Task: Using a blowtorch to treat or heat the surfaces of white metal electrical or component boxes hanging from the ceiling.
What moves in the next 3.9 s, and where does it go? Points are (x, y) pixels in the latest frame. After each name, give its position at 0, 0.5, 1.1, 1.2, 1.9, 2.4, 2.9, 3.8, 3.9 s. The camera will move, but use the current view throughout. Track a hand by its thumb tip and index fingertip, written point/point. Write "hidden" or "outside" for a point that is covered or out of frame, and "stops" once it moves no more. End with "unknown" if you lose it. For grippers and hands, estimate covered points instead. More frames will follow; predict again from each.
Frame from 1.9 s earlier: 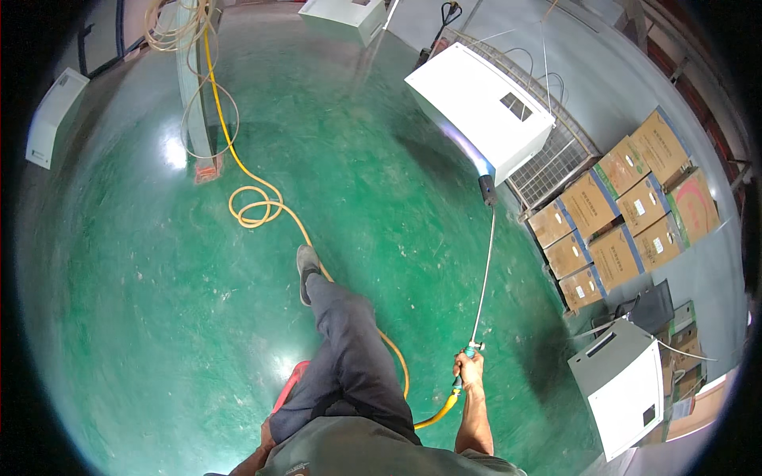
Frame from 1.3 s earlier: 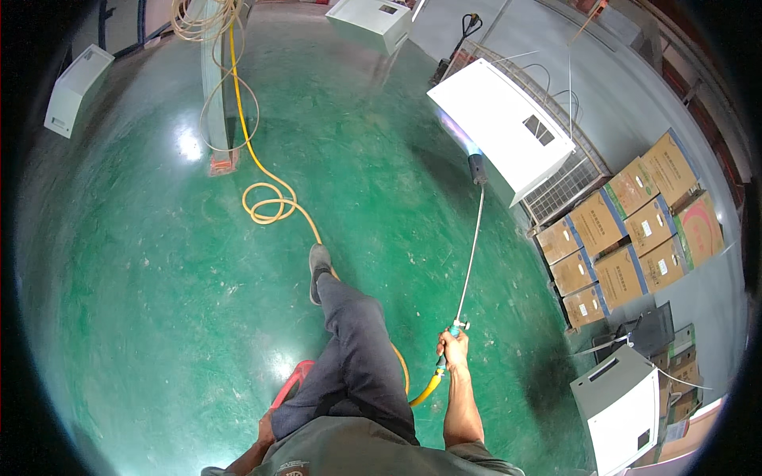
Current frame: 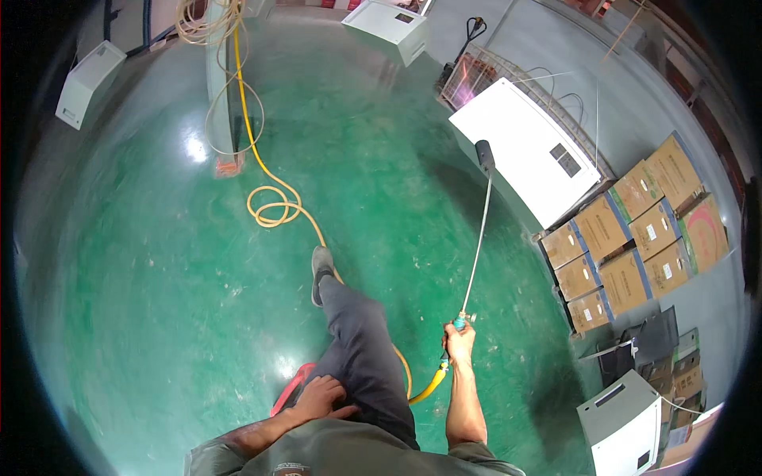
long gas blowtorch with yellow hose: (477, 253) (519, 241) (488, 292) (504, 295) (533, 331) (526, 359) (561, 371) (497, 396) (495, 393)
left hand: (356, 410)/(341, 399) (348, 405)/(333, 396) (354, 385)/(342, 379) (367, 373)/(357, 364) (382, 313)/(372, 309) (379, 312)/(371, 309) (379, 313)/(370, 308) (386, 321)/(378, 313) (387, 322)/(379, 314)
right hand: (447, 324)/(451, 323) (482, 304)/(487, 309) (456, 373)/(465, 376) (467, 373)/(475, 378) (477, 408)/(482, 411) (467, 437)/(469, 438) (493, 430)/(496, 432) (424, 460)/(424, 462) (423, 459)/(423, 461)

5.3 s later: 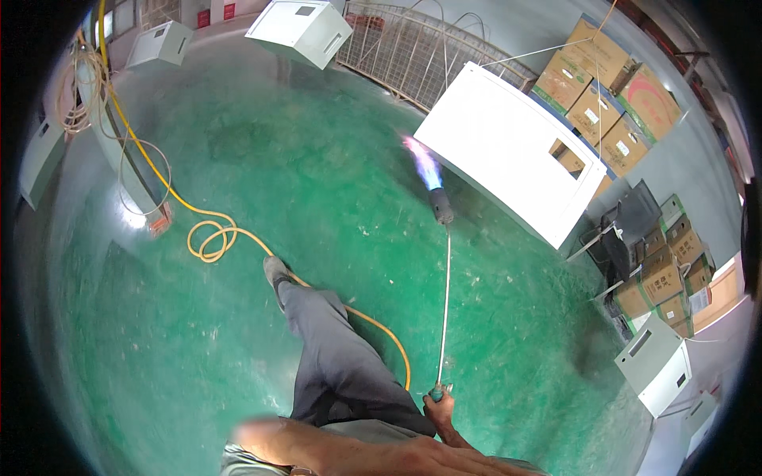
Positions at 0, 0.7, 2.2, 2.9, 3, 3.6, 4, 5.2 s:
long gas blowtorch with yellow hose: (446, 303) (487, 250) (414, 236) (385, 217) (381, 205) (350, 122) (332, 146) (364, 166)
left hand: outside outside (311, 454)/(364, 377) (331, 292)/(325, 292) (330, 288)/(324, 290) (305, 282)/(305, 279) (302, 281)/(303, 278) (297, 279)/(299, 275)
right hand: (425, 396)/(429, 395) (446, 350)/(451, 350) (408, 351)/(414, 347) (382, 305)/(388, 301) (378, 290)/(384, 286) (345, 181)/(349, 181) (335, 201)/(339, 199) (365, 229)/(367, 229)

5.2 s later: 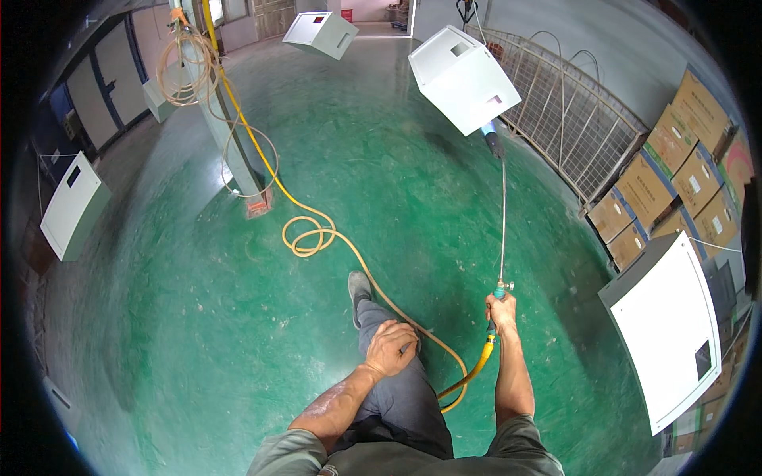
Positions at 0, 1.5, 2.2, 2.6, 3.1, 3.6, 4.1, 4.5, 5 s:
long gas blowtorch with yellow hose: (504, 228) (536, 219) (537, 257) (509, 275) (491, 266) (483, 254) (479, 242) (476, 241) (489, 256)
left hand: (413, 345)/(414, 341) (423, 357)/(424, 355) stops
right hand: (488, 297)/(490, 297) (516, 274)/(519, 276) (513, 317)/(515, 317) (481, 340)/(485, 342) (463, 334)/(467, 336) (456, 324)/(459, 324) (454, 316)/(458, 314) (454, 309)/(458, 307) (463, 318)/(466, 317)

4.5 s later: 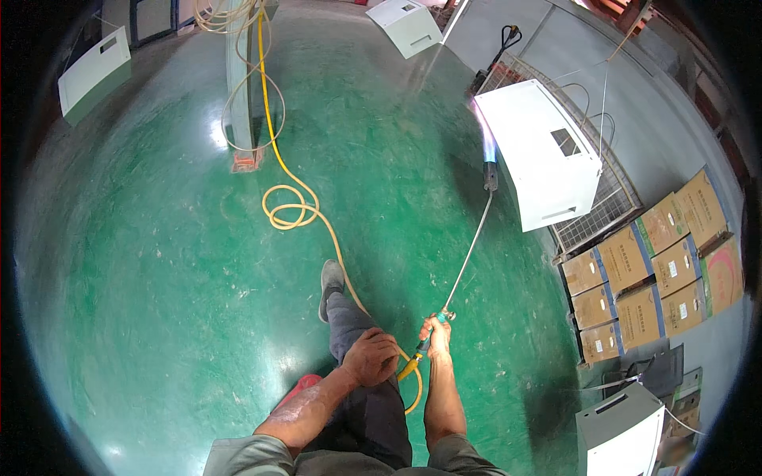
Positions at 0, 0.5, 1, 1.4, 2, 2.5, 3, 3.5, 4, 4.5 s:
long gas blowtorch with yellow hose: (466, 259) (473, 276) (484, 326) (519, 348) (537, 384) (566, 396) (584, 448) outside (542, 475) outside
left hand: (395, 357)/(396, 355) (394, 358)/(396, 354) (395, 362)/(395, 359) (395, 351)/(389, 349) (394, 352)/(388, 348) (394, 353)/(388, 349) (382, 343)/(374, 342) (383, 344)/(375, 345) (383, 343)/(377, 344) (391, 351)/(387, 346)
right hand: (428, 318)/(432, 318) (433, 329)/(436, 329) (438, 377)/(438, 382) (446, 417)/(450, 417) outside/(484, 474) outside (501, 469)/(501, 472) (504, 442)/(502, 445) (504, 438)/(500, 441) (507, 444)/(504, 448)

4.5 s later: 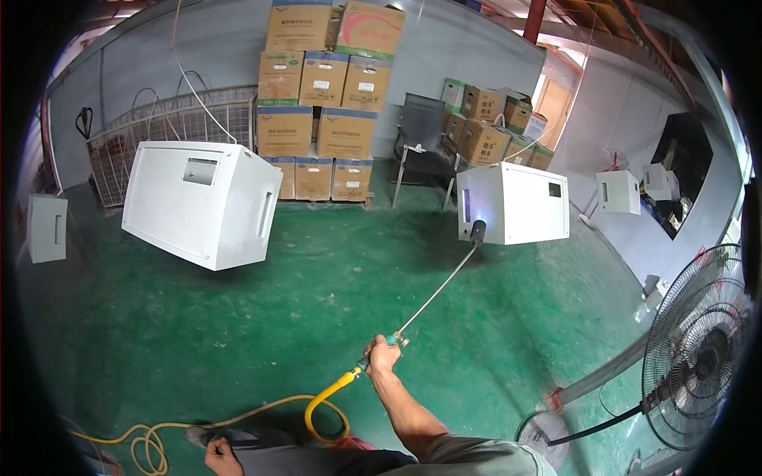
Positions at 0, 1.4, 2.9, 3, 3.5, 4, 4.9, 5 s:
long gas blowtorch with yellow hose: (436, 294) (447, 294) (392, 256) (366, 263) (313, 270) (318, 293) (347, 335) (343, 334)
right hand: (376, 335)/(379, 339) (391, 331)/(394, 335) (403, 375)/(408, 375) (395, 375)/(401, 374) (378, 359)/(383, 349) (390, 380)/(393, 372) (390, 403)/(396, 394) (389, 402)/(395, 394)

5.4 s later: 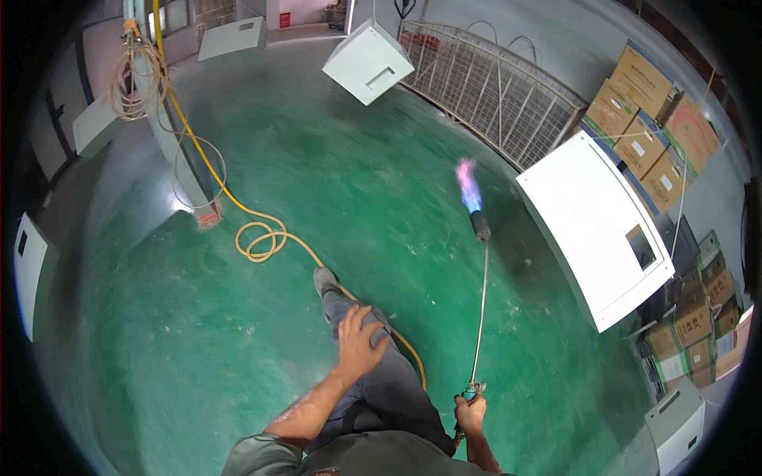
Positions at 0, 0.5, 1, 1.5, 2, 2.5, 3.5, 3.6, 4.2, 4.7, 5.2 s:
long gas blowtorch with yellow hose: (481, 319) (432, 196) (408, 173) (420, 156) (433, 188) (440, 202) (456, 173) (458, 175) (443, 234) (418, 240) (394, 258)
left hand: (385, 339)/(380, 324) (374, 363)/(365, 336) (368, 362)/(359, 336) (367, 361)/(359, 334) (365, 359)/(358, 333) (364, 360)/(355, 334) (377, 366)/(368, 341) (378, 366)/(369, 341) (373, 364)/(365, 339) (385, 353)/(374, 332) (412, 312)/(420, 319)
right hand: (458, 398)/(465, 399) (430, 272)/(435, 272) (408, 234)/(411, 234) (416, 226)/(419, 226) (428, 252)/(430, 253) (434, 268)/(438, 269) (446, 220)/(448, 220) (447, 226)/(450, 227) (435, 296)/(439, 295) (417, 304)/(420, 304) (415, 314)/(407, 319)

